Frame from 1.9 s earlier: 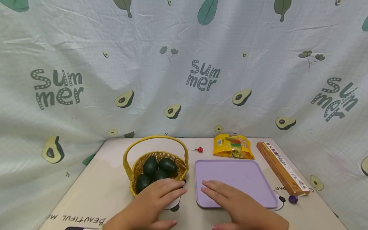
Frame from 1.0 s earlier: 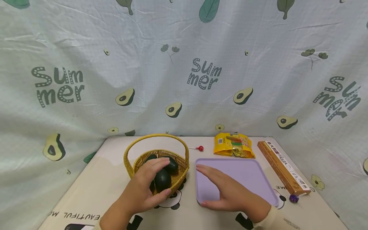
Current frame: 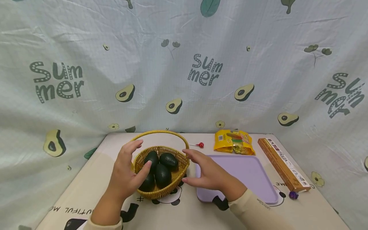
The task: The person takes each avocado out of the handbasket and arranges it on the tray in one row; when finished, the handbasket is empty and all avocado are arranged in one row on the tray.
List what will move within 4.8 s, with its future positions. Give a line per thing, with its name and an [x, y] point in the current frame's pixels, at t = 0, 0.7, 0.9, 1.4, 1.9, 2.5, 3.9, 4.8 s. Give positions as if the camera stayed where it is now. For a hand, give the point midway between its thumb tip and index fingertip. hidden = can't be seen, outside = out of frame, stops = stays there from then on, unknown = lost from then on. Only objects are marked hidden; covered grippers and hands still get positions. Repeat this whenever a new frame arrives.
left hand: [143, 151] [130, 146] [129, 146] [125, 148] stops
right hand: [180, 165] [171, 160] [167, 160] [160, 156] [158, 153] [158, 154] [159, 160] [158, 161]

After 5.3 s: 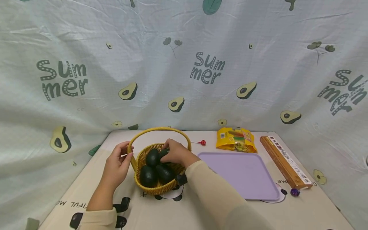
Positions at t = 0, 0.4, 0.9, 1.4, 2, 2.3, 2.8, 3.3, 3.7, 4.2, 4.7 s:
dark green avocado: [166, 154] [165, 153] [164, 152] [164, 154] [173, 158] [177, 159] [187, 161] [199, 163] [204, 164] [204, 167] [205, 168]
right hand: [160, 155] [157, 153] [156, 151] [157, 152] [165, 157] [170, 158] [181, 162] [192, 163] [198, 164] [198, 167] [199, 167]

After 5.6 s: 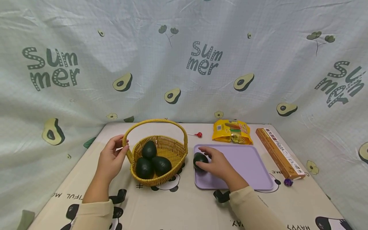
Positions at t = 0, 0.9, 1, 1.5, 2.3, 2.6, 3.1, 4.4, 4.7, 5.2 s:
dark green avocado: [162, 165] [162, 165] [162, 165] [162, 165] [162, 165] [162, 165] [162, 166] [163, 165] [164, 161] [163, 155]
right hand: [195, 155] [177, 152] [175, 152] [164, 154] [157, 157] [155, 158] [155, 161] [154, 161] [155, 157] [152, 150]

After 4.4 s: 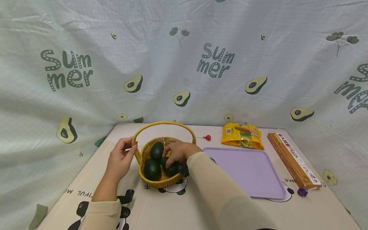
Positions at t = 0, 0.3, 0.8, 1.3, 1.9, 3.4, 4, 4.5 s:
dark green avocado: [171, 167] [172, 163] [171, 157] [168, 155] [174, 163] [218, 156] [223, 160] [224, 165]
right hand: [162, 163] [163, 158] [160, 151] [160, 156] [165, 164] [214, 153] [219, 159] [220, 164]

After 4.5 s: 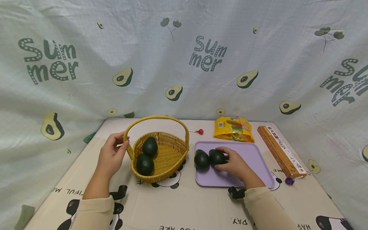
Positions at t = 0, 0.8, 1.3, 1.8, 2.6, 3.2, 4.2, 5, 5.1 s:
right hand: [213, 157] [214, 153] [213, 148] [199, 145] [177, 145] [164, 146] [145, 149] [139, 156] [138, 157]

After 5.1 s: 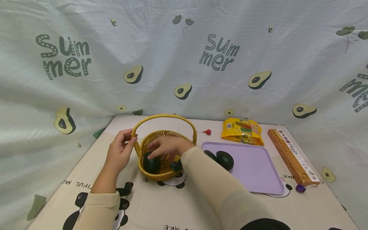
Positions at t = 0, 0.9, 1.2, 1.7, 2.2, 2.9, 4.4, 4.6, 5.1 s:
dark green avocado: [152, 164] [158, 166] [159, 165] [159, 162] [165, 153] [175, 152] [228, 145] [234, 146] [241, 153]
right hand: [145, 154] [145, 165] [147, 165] [149, 161] [154, 153] [166, 153] [223, 145] [228, 145] [235, 150]

